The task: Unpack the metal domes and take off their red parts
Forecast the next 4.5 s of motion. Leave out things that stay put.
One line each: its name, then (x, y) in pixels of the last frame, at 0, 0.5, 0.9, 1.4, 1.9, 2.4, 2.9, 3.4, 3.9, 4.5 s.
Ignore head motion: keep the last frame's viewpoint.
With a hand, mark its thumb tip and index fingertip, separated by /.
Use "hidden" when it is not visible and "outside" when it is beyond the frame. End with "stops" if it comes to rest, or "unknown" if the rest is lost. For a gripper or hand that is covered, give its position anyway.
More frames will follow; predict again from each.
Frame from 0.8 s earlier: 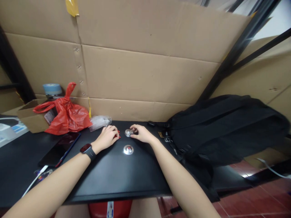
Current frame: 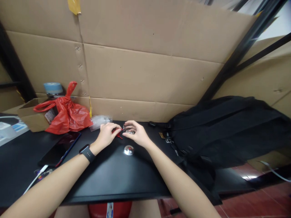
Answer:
metal dome with red center: (129, 150) (129, 150) (129, 150) (129, 150) (128, 144) (124, 130) (125, 130) (130, 126) stops
small clear plastic bag: (100, 122) (100, 122) (100, 122) (100, 122) (100, 122) (100, 122) (100, 122) (100, 122) (106, 118) (103, 118)
left hand: (121, 129)/(121, 131) (121, 129)/(122, 131) (121, 128)/(121, 129) (124, 134)/(123, 135) (120, 130)/(120, 133) (121, 129)/(122, 130) (118, 130)/(117, 129) (103, 130)/(101, 131) (100, 122)/(104, 116) (103, 125)/(102, 125)
right hand: (123, 135)/(125, 125) (120, 136)/(123, 127) (125, 129)/(125, 133) (125, 136)/(127, 138) (129, 143)/(129, 144) (124, 129)/(126, 130) (123, 136)/(124, 127) (128, 132)/(129, 124) stops

